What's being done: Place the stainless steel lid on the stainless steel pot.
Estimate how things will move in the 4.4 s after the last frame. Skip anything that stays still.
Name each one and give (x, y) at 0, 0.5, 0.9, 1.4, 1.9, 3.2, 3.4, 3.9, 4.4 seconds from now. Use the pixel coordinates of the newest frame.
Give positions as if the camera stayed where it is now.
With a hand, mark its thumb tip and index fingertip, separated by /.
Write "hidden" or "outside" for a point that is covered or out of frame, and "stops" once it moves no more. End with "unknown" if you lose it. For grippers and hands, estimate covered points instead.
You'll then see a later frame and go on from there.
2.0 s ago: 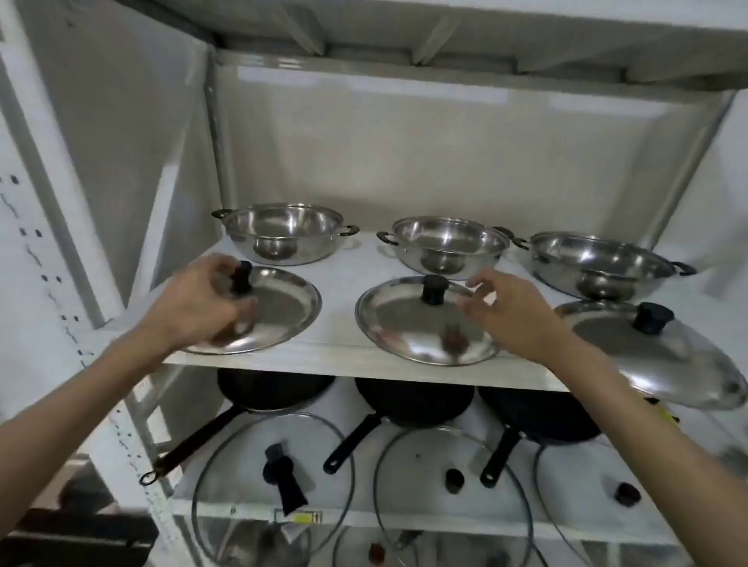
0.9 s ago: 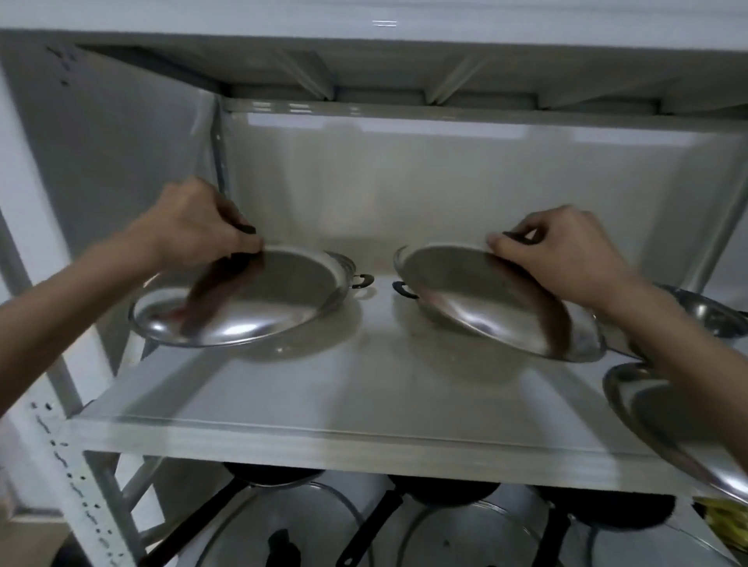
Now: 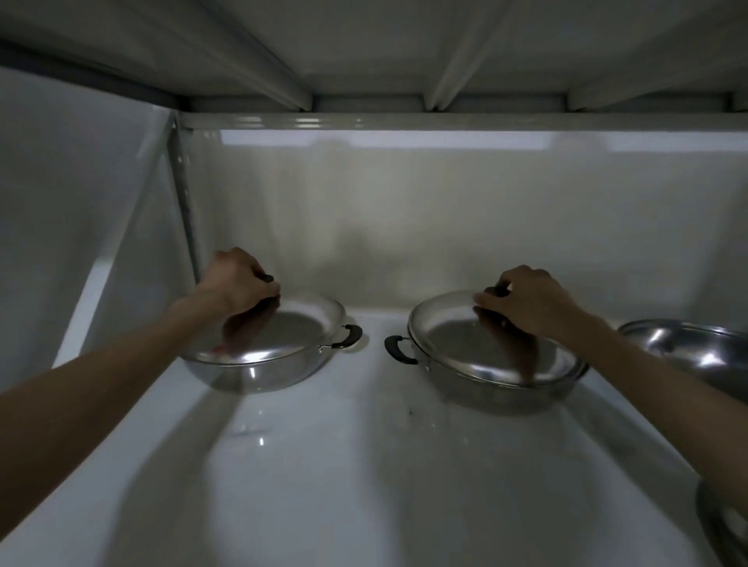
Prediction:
stainless steel lid with black knob: (264, 327) (257, 325) (257, 326) (254, 323) (261, 306) stops
stainless steel lid with black knob: (725, 526) (725, 526) (725, 526) (725, 526) (725, 526) outside outside outside (731, 376)
two-handled stainless steel pot: (692, 357) (692, 357) (692, 357) (692, 357) (692, 357) (708, 383) (716, 369) (718, 416) (714, 426)
left hand: (280, 282)/(267, 280) (271, 286)/(255, 282) (276, 282)/(259, 280) (281, 277)/(251, 266) (498, 347)/(476, 327) (629, 365)/(638, 369) (639, 377)/(662, 384) (656, 402)/(681, 416) (669, 402)/(670, 406)
right hand: (475, 293)/(500, 299) (474, 296)/(498, 304) (477, 295)/(501, 303) (479, 296)/(506, 289) (747, 413)/outside outside outside outside (722, 329)/outside

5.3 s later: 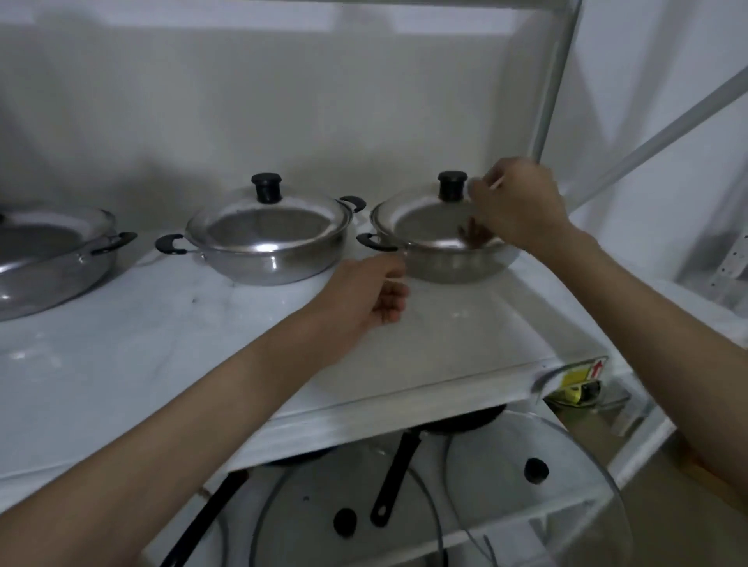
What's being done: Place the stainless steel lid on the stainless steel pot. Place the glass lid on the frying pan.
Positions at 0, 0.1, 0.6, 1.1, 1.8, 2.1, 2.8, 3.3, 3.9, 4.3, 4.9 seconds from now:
glass lid with black knob: (535, 485) (535, 485) (535, 485) (533, 505) (556, 533) (491, 433) (452, 399) (453, 403) (442, 402) stops
black frying pan: (458, 421) (458, 421) (458, 421) (444, 396) (445, 393) (442, 397) (452, 410) (450, 414) (442, 416) stops
glass lid with black knob: (347, 512) (347, 512) (347, 512) (347, 512) (347, 512) (347, 512) (347, 512) (347, 512) (347, 565) outside (287, 462)
black frying pan: (298, 458) (298, 458) (298, 458) (298, 458) (298, 458) (298, 458) (298, 458) (298, 458) (294, 410) (290, 414) (271, 431)
left hand: (404, 264)/(408, 273) (413, 312)/(425, 324) (393, 491)/(397, 502) (425, 472)/(424, 498) (430, 472)/(429, 500) (459, 484)/(464, 511) (485, 505)/(492, 528) (476, 507)/(474, 525) (232, 494)/(222, 511) (239, 499)/(230, 526) (280, 522)/(287, 525)
right hand: (476, 177)/(491, 191) (502, 203)/(510, 236) (501, 469)/(512, 491) (529, 463)/(535, 460) (554, 467)/(570, 487) (488, 384)/(501, 386) (441, 364)/(448, 361) (436, 380)/(446, 360) (329, 516)/(341, 504) (335, 537)/(352, 536) (274, 409)/(290, 425)

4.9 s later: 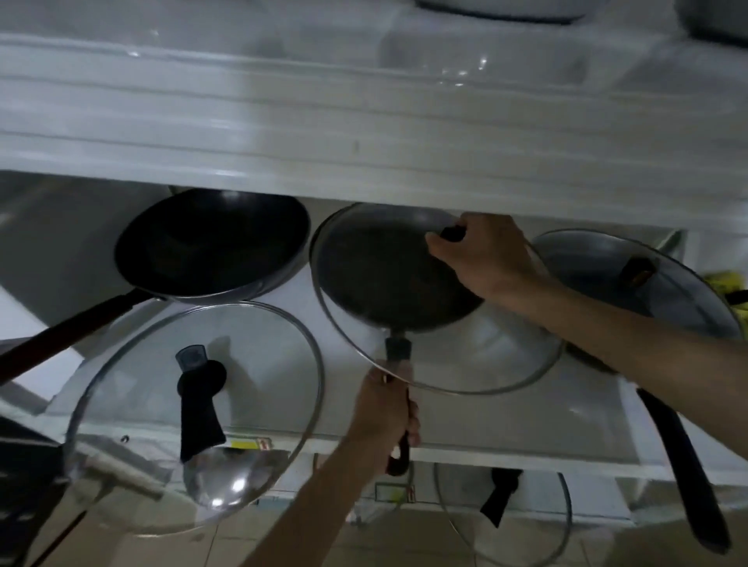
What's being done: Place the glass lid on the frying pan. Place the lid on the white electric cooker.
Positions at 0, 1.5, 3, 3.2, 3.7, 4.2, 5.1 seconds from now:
glass lid with black knob: (437, 299) (312, 250) (312, 250) (312, 250) (312, 250) (312, 250) hidden
glass lid with black stand handle: (195, 415) (219, 412) (184, 264) (203, 266) (202, 273) (176, 273) (176, 273)
black wok with brown handle: (213, 243) (206, 242) (183, 279) (181, 280) (186, 284) (190, 282) (196, 309)
left hand: (403, 371)/(411, 376) (97, 300)/(70, 308) (97, 386)/(87, 396) (101, 385)/(79, 401) (103, 383)/(87, 401) (104, 390)/(97, 404) (190, 425)/(193, 429)
right hand: (429, 231)/(451, 255) (160, 351)/(199, 327) (146, 202)/(163, 207) (169, 217)/(190, 206) (162, 227)/(184, 214) (77, 299)/(74, 281) (212, 469)/(221, 439)

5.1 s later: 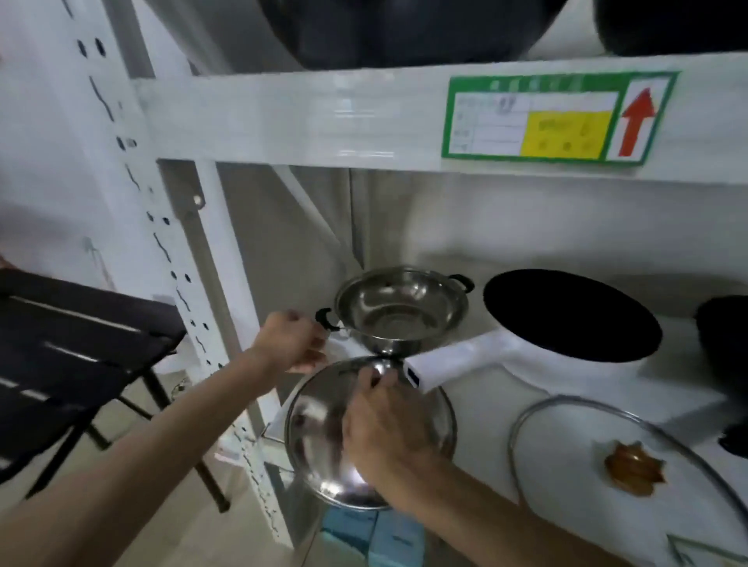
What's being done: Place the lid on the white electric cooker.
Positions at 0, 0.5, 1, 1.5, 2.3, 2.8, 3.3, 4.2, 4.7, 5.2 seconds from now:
stainless steel lid with black knob: (368, 433) (349, 420) (409, 328) (398, 317) (388, 326) (388, 327) (383, 319) stops
glass lid with amber crown knob: (629, 485) (629, 485) (629, 485) (629, 485) (629, 485) (629, 485) (629, 485) (608, 494) (640, 357) (600, 330)
white electric cooker: (569, 333) (569, 333) (569, 333) (569, 333) (569, 333) (569, 333) (569, 333) (571, 334) (582, 351) (568, 359)
left hand: (318, 331)/(323, 336) (331, 315)/(333, 327) (319, 338)/(328, 343) (314, 342)/(326, 349) (310, 337)/(325, 344) (322, 323)/(324, 356) (497, 332)/(468, 339) (510, 365)/(462, 361) (610, 433)/(581, 462) (651, 458)/(609, 465)
right hand: (346, 406)/(365, 359) (348, 433)/(374, 413) (390, 254)/(415, 294) (384, 277)/(398, 277) (379, 287)/(389, 284) (375, 290)/(400, 277) (623, 398)/(645, 427) (615, 460)/(648, 479) (632, 280)/(652, 294) (590, 287)/(614, 294)

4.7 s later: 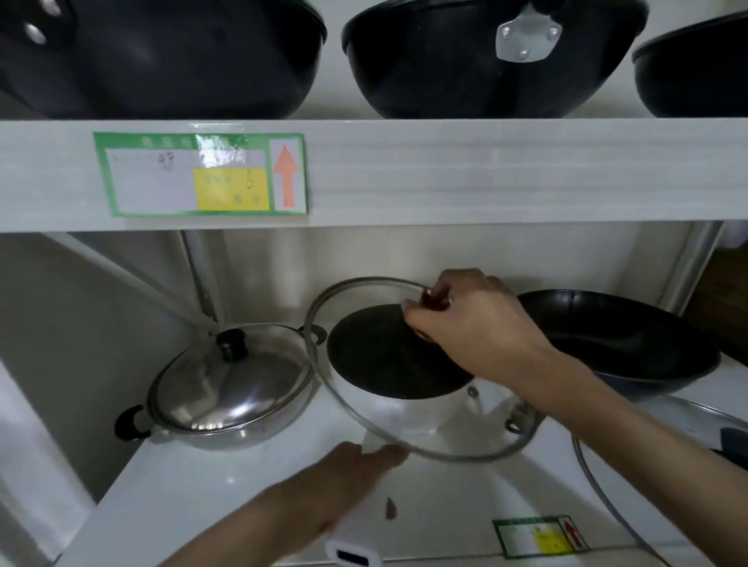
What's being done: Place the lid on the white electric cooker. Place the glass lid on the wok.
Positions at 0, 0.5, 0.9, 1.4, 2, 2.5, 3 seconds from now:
glass lid with amber crown knob: (423, 368) (418, 344) (405, 349) stops
black wok with ring-tipped handle: (619, 341) (619, 341) (619, 341) (619, 341) (614, 347) (598, 340) (602, 344)
glass lid with black stand handle: (678, 468) (678, 468) (678, 468) (678, 468) (678, 468) outside outside
left hand: (418, 445)/(406, 480) (456, 456)/(434, 472) (455, 455)/(438, 470) (445, 435)/(375, 415) (629, 392)/(595, 388) (574, 401)/(542, 420) (584, 401)/(553, 419)
right hand: (400, 301)/(424, 309) (402, 307)/(421, 310) (386, 310)/(401, 311) (438, 301)/(449, 291) (707, 430)/(721, 433) (729, 457)/(745, 467) outside

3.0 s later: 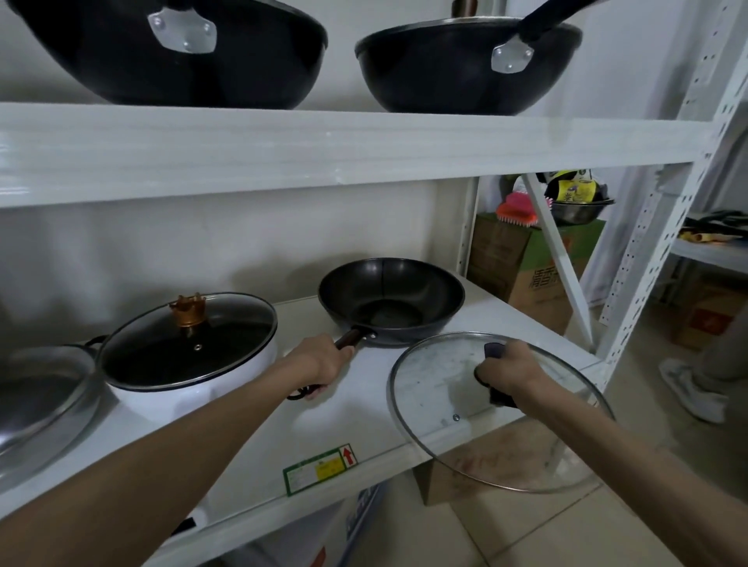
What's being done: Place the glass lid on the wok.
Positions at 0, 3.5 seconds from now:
glass lid with black stand handle: (500, 412) (367, 273)
left hand: (352, 347)/(333, 368) (414, 355)/(405, 361)
right hand: (491, 374)/(495, 364) (371, 263)/(379, 259)

